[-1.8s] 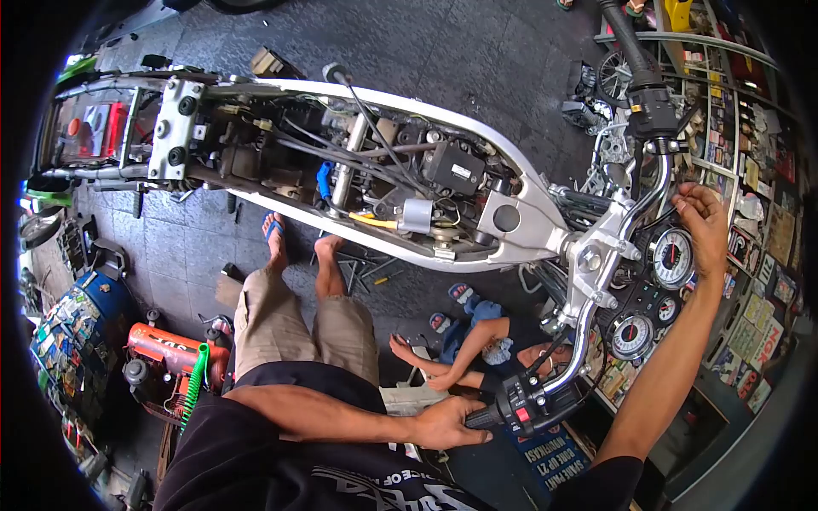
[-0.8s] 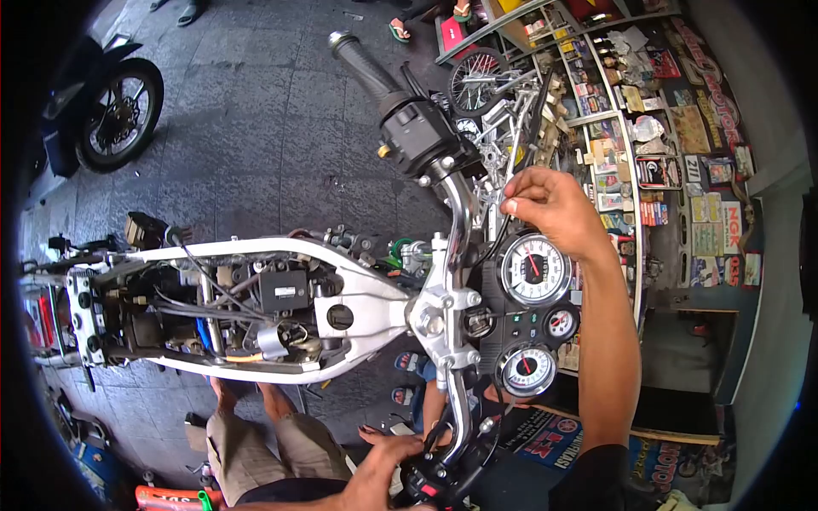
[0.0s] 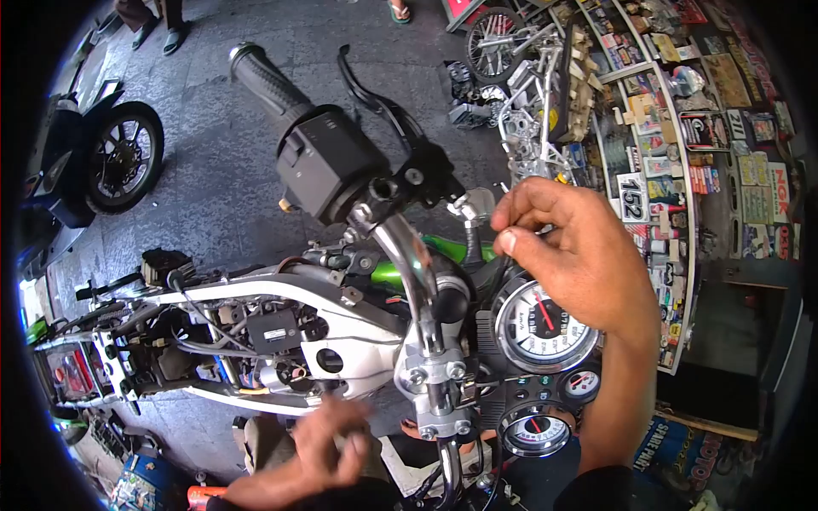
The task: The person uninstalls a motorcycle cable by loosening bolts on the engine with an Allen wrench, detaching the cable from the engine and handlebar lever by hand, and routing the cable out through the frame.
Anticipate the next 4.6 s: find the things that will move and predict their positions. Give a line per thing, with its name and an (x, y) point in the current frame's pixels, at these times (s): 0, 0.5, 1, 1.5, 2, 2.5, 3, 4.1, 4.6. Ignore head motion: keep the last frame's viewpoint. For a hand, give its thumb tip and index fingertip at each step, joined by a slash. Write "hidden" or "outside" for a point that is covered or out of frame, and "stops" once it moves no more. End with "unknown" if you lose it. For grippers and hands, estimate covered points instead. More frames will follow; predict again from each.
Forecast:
black clutch cable: (491, 284) (526, 233) (546, 202) (518, 221) (467, 241) (507, 229) (485, 286) (478, 283) (484, 286)
left hand: (365, 448)/(362, 417) (367, 446)/(367, 439) (346, 436)/(343, 433) (342, 435)/(340, 432) (307, 403)/(303, 395) (306, 397)/(301, 389) (418, 326)/(416, 317) (387, 313)/(391, 304) (408, 305)/(404, 295)
right hand: (509, 237)/(506, 227) (522, 232)/(527, 213) (612, 206)/(618, 167) (578, 210)/(594, 182) (519, 260)/(535, 243) (562, 251)/(570, 216) (513, 233)/(513, 189) (509, 255)/(507, 242) (502, 236)/(505, 220)

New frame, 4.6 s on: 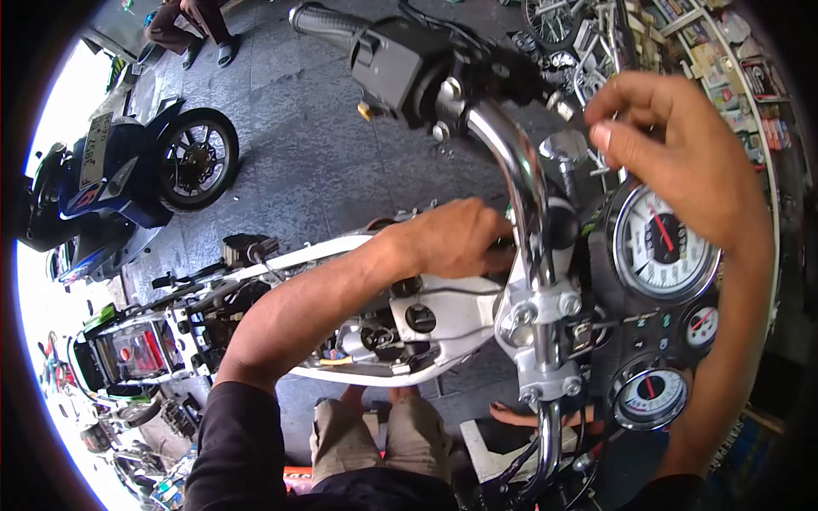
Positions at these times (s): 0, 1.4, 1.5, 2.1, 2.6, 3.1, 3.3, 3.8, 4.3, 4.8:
left hand: (508, 253)/(503, 245) (336, 347)/(340, 312) (321, 354)/(323, 318) (290, 366)/(291, 332) (415, 262)/(424, 232) (493, 227)/(496, 215) (505, 244)/(503, 233) (524, 258)/(512, 245) (513, 257)/(521, 238) (511, 241)/(518, 237)
right hand: (605, 138)/(605, 126) (406, 325)/(415, 316) (404, 319)/(412, 314) (409, 336)/(413, 335) (403, 339)/(409, 334) (399, 331)/(402, 330) (398, 328)/(401, 331) (395, 335)/(413, 326) (402, 328)/(424, 317) (422, 358)/(439, 346)

